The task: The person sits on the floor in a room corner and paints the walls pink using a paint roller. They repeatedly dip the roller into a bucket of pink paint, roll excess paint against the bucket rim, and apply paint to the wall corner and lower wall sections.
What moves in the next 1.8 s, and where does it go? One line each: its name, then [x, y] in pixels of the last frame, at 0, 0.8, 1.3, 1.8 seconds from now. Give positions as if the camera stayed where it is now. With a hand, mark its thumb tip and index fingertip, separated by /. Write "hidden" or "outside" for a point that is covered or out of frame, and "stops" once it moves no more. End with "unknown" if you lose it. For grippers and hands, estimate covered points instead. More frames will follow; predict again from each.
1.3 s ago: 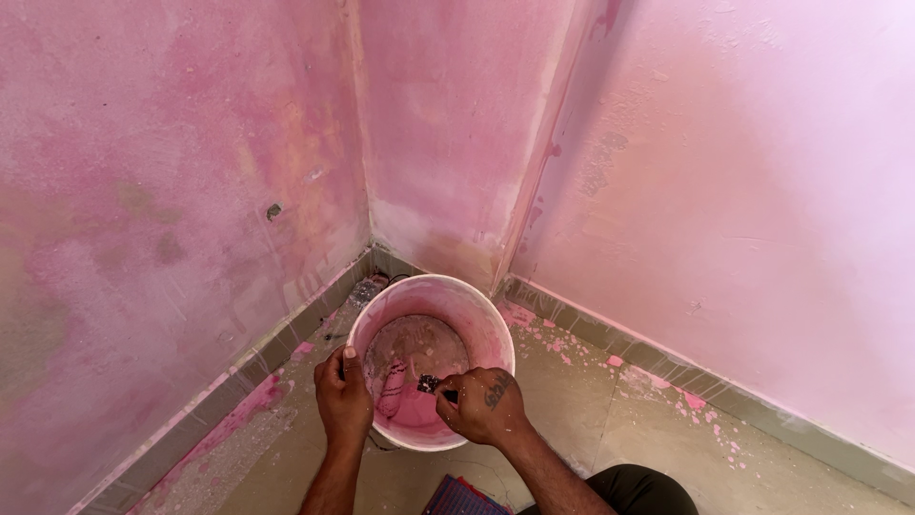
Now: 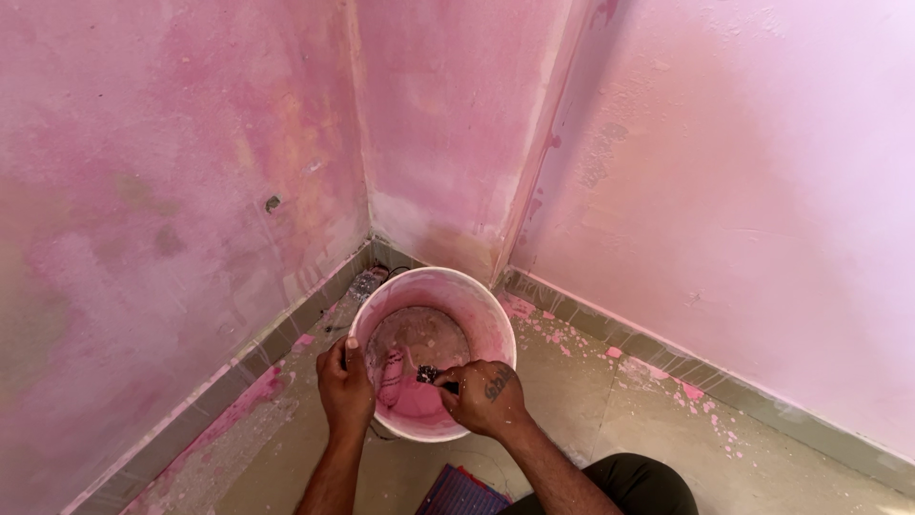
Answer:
white paint bucket: [432, 353] [440, 362] [447, 367] [439, 355]
small paint roller with black handle: [417, 375] [424, 369] [456, 352] [452, 368]
left hand: [352, 342]/[354, 339] [360, 350]/[358, 341] [369, 351]/[366, 340] [360, 346]/[359, 340]
right hand: [445, 392]/[441, 384] [448, 382]/[446, 368] [480, 365]/[485, 356] [468, 353]/[490, 337]

